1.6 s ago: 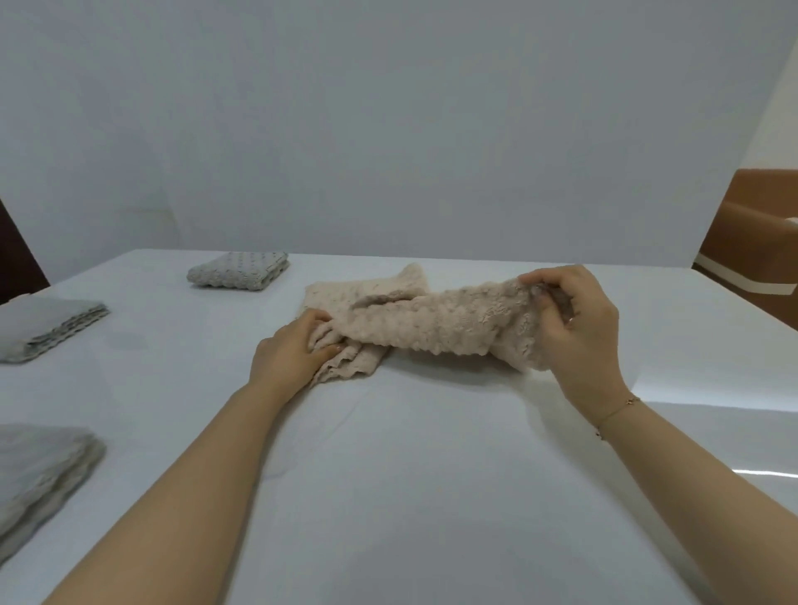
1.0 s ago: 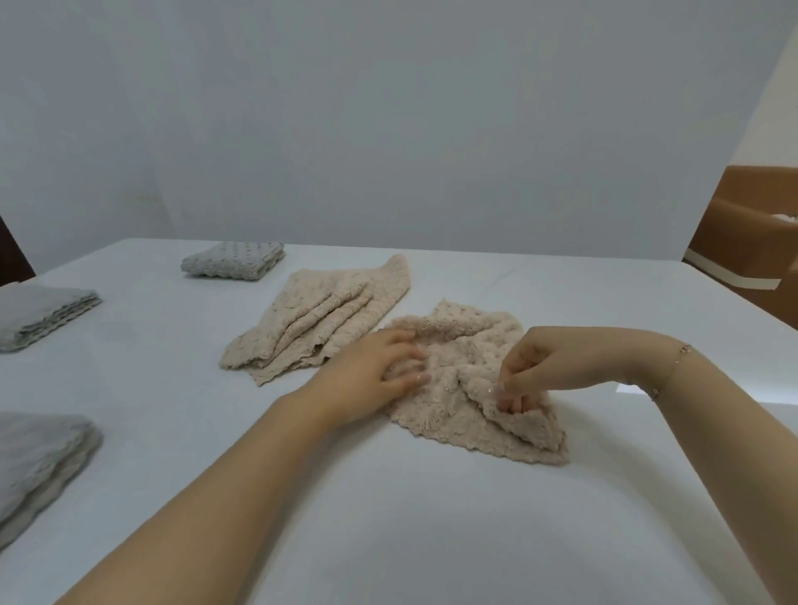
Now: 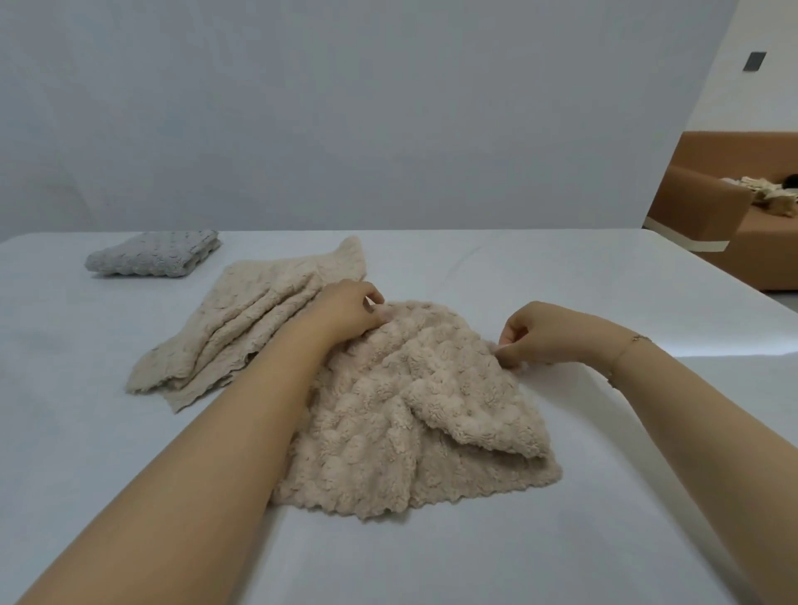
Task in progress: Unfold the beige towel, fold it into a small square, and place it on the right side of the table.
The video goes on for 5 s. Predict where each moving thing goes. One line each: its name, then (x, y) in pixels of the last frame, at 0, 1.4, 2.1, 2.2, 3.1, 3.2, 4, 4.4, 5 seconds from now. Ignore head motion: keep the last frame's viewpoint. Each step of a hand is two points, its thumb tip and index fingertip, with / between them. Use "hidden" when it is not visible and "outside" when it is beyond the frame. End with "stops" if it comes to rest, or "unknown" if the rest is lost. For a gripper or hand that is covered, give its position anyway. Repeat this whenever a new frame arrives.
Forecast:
beige textured towel: (418, 409) (445, 345) (445, 385) (446, 385) (444, 390) (445, 390) (438, 380) (451, 381) (443, 373)
left hand: (389, 316)/(381, 303) (337, 258)/(346, 257) (333, 380)/(340, 373) (332, 390)/(340, 379) (335, 419)/(327, 429) (334, 380)/(326, 396) (396, 354)/(389, 315) (383, 354)/(373, 321) (523, 432)/(521, 431)
right hand: (494, 361)/(508, 369) (550, 259)/(545, 260) (582, 407)/(573, 397) (585, 410)/(572, 403) (603, 434)/(580, 447) (590, 399)/(580, 418) (469, 367)/(480, 326) (525, 365)/(530, 331) (577, 339)/(552, 333)

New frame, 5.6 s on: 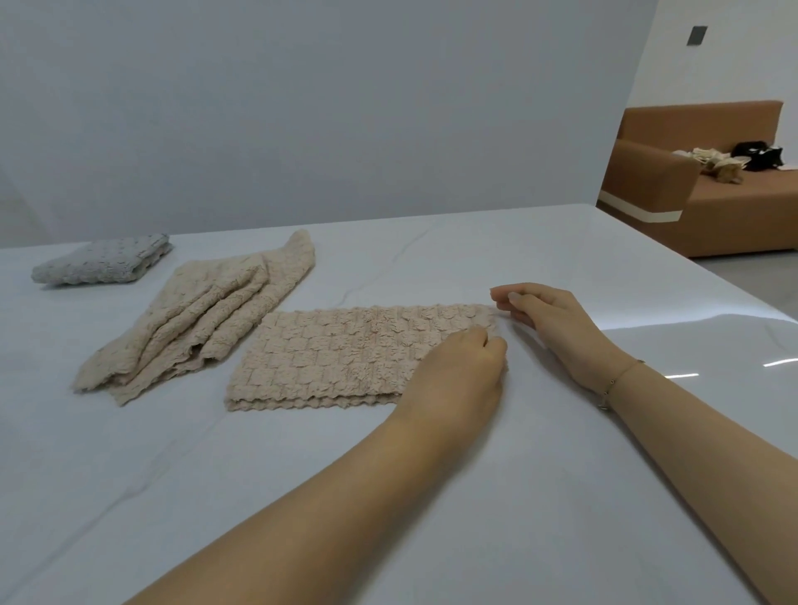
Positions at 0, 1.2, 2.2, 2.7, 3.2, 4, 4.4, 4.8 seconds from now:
beige textured towel: (368, 354) (307, 356) (295, 357) (296, 351) (298, 361) (287, 364) (289, 367) (306, 366)
left hand: (497, 351)/(493, 351) (227, 348)/(236, 335) (206, 342)/(218, 349) (309, 370)/(319, 327) (250, 331)/(274, 314) (263, 363)/(255, 329) (259, 364)/(253, 336) (248, 348)/(241, 346)
right hand: (511, 298)/(488, 293) (300, 296)/(304, 305) (352, 295)/(353, 285) (348, 363)/(328, 333) (321, 321)/(308, 299) (274, 355)/(289, 303) (275, 399)/(293, 332) (341, 336)/(390, 349)

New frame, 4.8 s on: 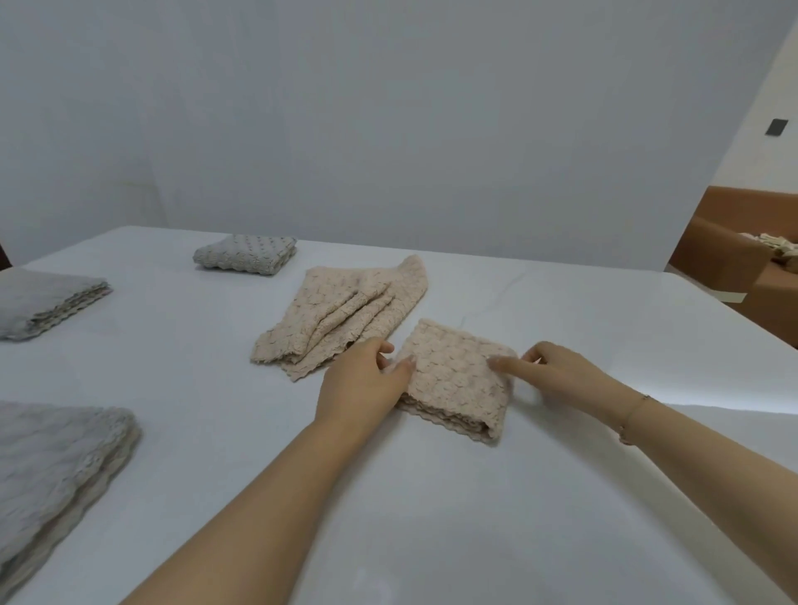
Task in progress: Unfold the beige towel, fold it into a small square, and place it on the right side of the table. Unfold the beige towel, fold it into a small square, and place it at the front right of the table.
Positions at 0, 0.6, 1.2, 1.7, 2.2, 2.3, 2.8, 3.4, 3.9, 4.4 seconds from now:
beige textured towel: (454, 378) (457, 347) (503, 285) (496, 269) stops
beige textured towel: (334, 319) (334, 319) (334, 319) (334, 319) (334, 319) (334, 319) (334, 319) (344, 319) (325, 314) (342, 349)
left hand: (415, 352)/(398, 349) (429, 338)/(409, 324) (483, 282)/(474, 268) (477, 267)/(465, 262) (479, 270)/(468, 263) (481, 279)/(471, 261) (406, 319)/(416, 301) (312, 323)/(315, 323) (248, 279)/(264, 299) (289, 303)/(299, 322)
right hand: (491, 357)/(521, 377) (481, 334)/(475, 326) (517, 272)/(523, 271) (509, 258)/(519, 254) (535, 262)/(528, 267) (538, 269)/(538, 264) (493, 304)/(488, 282) (382, 331)/(375, 312) (411, 314)/(400, 302) (412, 307)/(405, 300)

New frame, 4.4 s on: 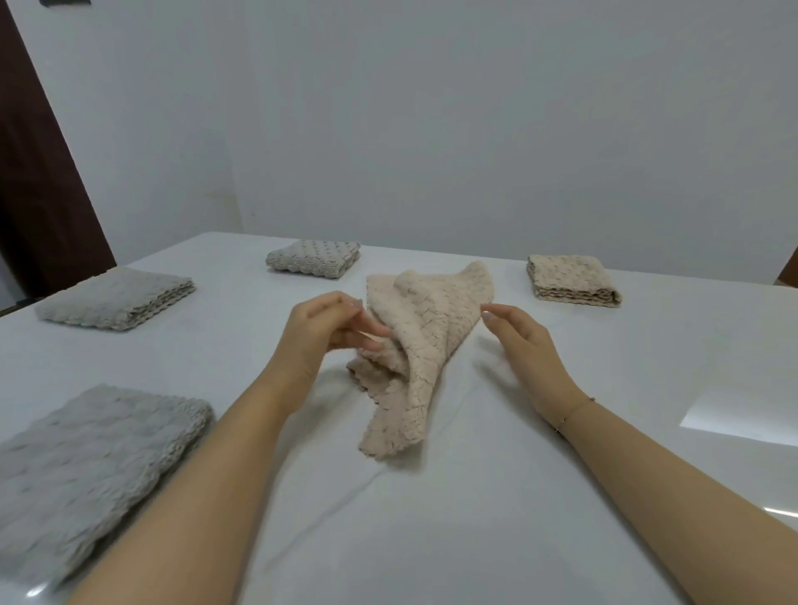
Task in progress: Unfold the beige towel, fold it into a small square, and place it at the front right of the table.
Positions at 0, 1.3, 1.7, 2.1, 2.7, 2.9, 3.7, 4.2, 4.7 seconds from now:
beige textured towel: (409, 355) (495, 387) (492, 381) (509, 356) (534, 386) (528, 383) (516, 373) (559, 526) (522, 519)
left hand: (361, 305)/(370, 324) (426, 364)/(423, 359) (435, 353)/(420, 354) (409, 360)/(396, 344) (433, 405)/(436, 372) (419, 452)/(444, 393) (425, 363)/(410, 383) (396, 516)/(374, 521) (356, 440)/(348, 467)
right hand: (486, 314)/(477, 307) (472, 340)/(466, 328) (492, 315)/(500, 342) (558, 292)/(545, 312) (562, 347)/(560, 331) (587, 446)/(565, 416) (650, 432)/(639, 415) (756, 581)/(721, 560) (673, 486)/(620, 445)

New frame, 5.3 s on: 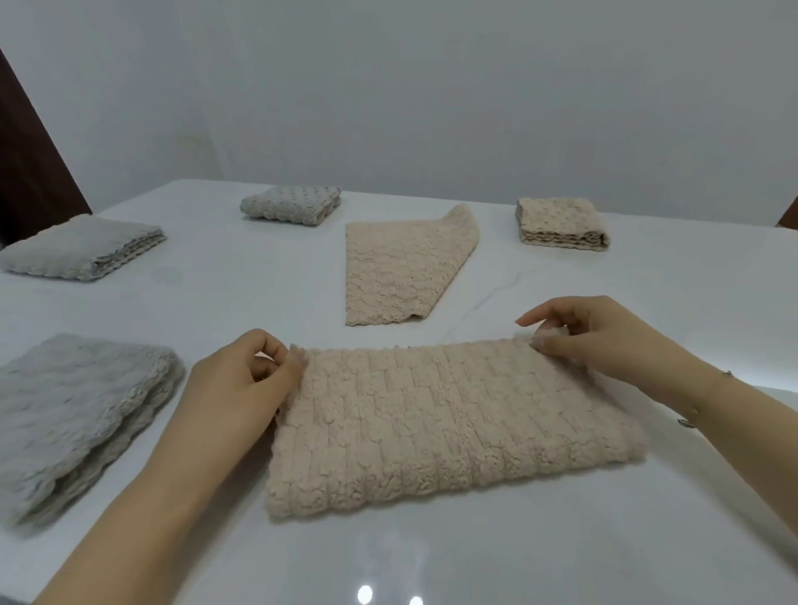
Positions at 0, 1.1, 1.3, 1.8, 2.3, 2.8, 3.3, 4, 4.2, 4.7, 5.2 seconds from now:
beige textured towel: (443, 418) (445, 416) (440, 415) (448, 413) (517, 401) (522, 403) (557, 400) (552, 405) (534, 400) (534, 408) (588, 471)
left hand: (305, 351)/(294, 375) (364, 415)/(364, 339) (341, 419)/(337, 342) (343, 430)/(309, 445) (479, 347)/(455, 308) (452, 333)/(469, 316) (531, 382)/(526, 335) (534, 362)/(513, 313) (518, 381)/(499, 328) (497, 348)/(484, 325) (549, 441)/(501, 460)
right hand: (533, 340)/(520, 328) (519, 399)/(513, 336) (537, 398)/(529, 335) (558, 394)/(538, 349) (594, 352)/(555, 380) (554, 358)/(560, 401) (585, 366)/(595, 342) (592, 363)/(583, 318) (567, 390)/(551, 336) (596, 362)/(606, 371) (635, 439)/(623, 409)

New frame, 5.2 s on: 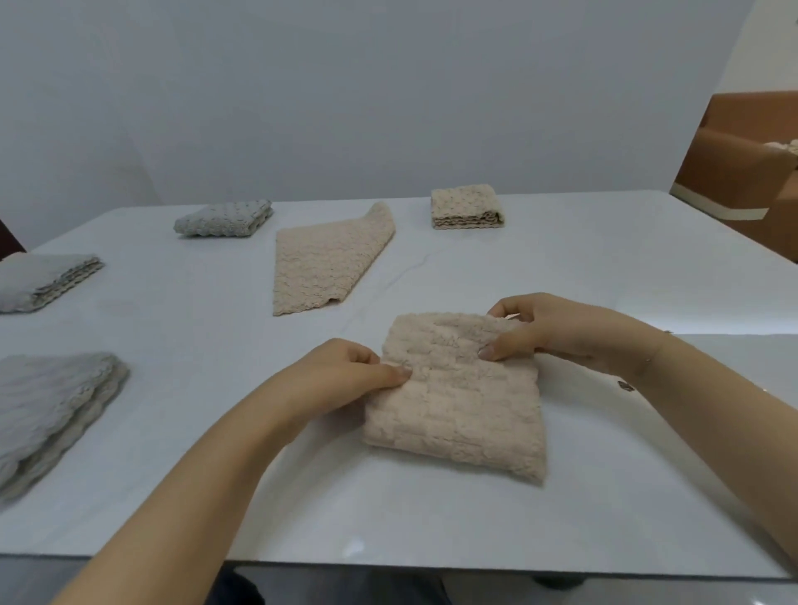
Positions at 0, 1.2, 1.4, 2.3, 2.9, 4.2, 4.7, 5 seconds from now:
beige textured towel: (459, 392) (540, 440) (541, 438) (439, 379) stops
beige textured towel: (325, 258) (325, 258) (325, 258) (313, 253) (314, 242) (311, 255) (301, 236) (310, 247)
left hand: (416, 370)/(376, 387) (492, 424)/(469, 360) (473, 411)/(452, 346) (312, 299)/(313, 290) (294, 257)/(296, 265) (266, 241)/(276, 242) (223, 207)/(230, 212) (211, 211)/(229, 240)
right hand: (484, 360)/(481, 341) (536, 376)/(523, 348) (532, 362)/(518, 341) (355, 259)/(355, 257) (327, 258)/(349, 256) (358, 244)/(354, 245) (357, 189)/(359, 202) (352, 195)/(370, 213)

